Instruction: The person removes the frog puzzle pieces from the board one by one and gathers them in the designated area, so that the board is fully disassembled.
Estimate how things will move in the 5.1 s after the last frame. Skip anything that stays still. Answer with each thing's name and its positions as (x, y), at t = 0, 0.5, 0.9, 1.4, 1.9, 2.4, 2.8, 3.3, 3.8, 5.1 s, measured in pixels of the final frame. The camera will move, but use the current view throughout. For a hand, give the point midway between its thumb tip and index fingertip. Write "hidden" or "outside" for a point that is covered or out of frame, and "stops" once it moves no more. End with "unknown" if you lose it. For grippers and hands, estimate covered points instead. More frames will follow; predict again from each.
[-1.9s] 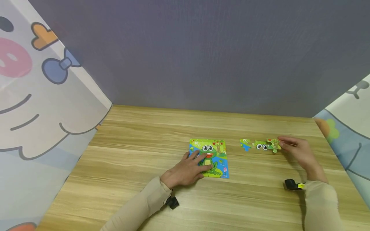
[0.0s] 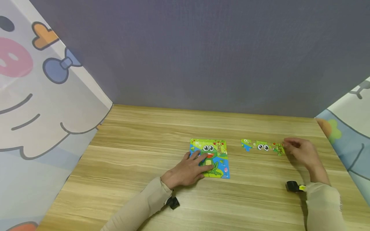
left hand: (210, 175) (210, 175) (209, 176) (205, 177) (200, 179) (197, 181) stops
right hand: (288, 143) (280, 140) (269, 140) (251, 141) (238, 143) (217, 148) (205, 151) (201, 154) stops

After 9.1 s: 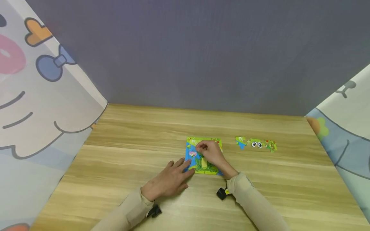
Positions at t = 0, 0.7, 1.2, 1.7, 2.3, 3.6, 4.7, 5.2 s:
blue pink-lotus puzzle piece: (193, 154) (193, 153) (194, 153) (197, 151) (207, 149) (232, 153) (241, 155) (243, 156)
right hand: (195, 151) (196, 151) (196, 149) (201, 148) (212, 145) (239, 150) (247, 153) (247, 153)

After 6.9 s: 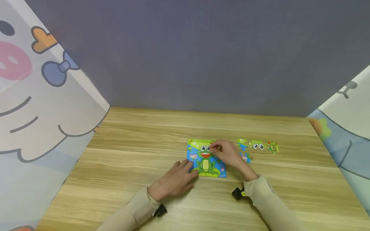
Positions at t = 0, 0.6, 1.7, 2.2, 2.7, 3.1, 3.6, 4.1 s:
right hand: (210, 152) (203, 155) (203, 158) (203, 157) (204, 157) (203, 157) (205, 156) (207, 153)

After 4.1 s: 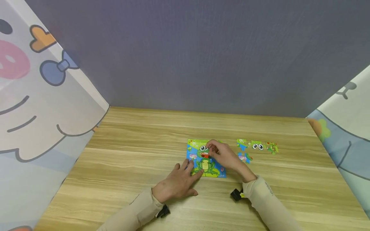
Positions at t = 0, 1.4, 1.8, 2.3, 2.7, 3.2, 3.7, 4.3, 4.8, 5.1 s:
frog mouth puzzle piece: (206, 155) (235, 152) (241, 152) (250, 154) (257, 156) (262, 158) stops
right hand: (207, 153) (240, 146) (245, 145) (255, 148) (263, 150) (267, 153) (264, 154) stops

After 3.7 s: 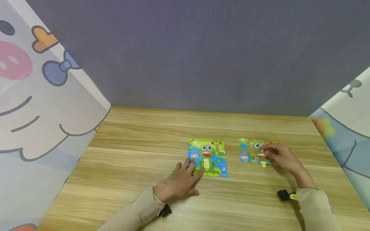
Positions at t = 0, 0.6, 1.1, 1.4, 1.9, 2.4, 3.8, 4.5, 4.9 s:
left hand: (202, 186) (202, 185) (202, 186) (203, 186) (202, 186) (204, 186) (213, 189) (214, 188) unknown
right hand: (266, 153) (266, 154) (266, 153) (265, 151) (256, 149) (237, 149) (219, 158) (219, 159) (221, 157)

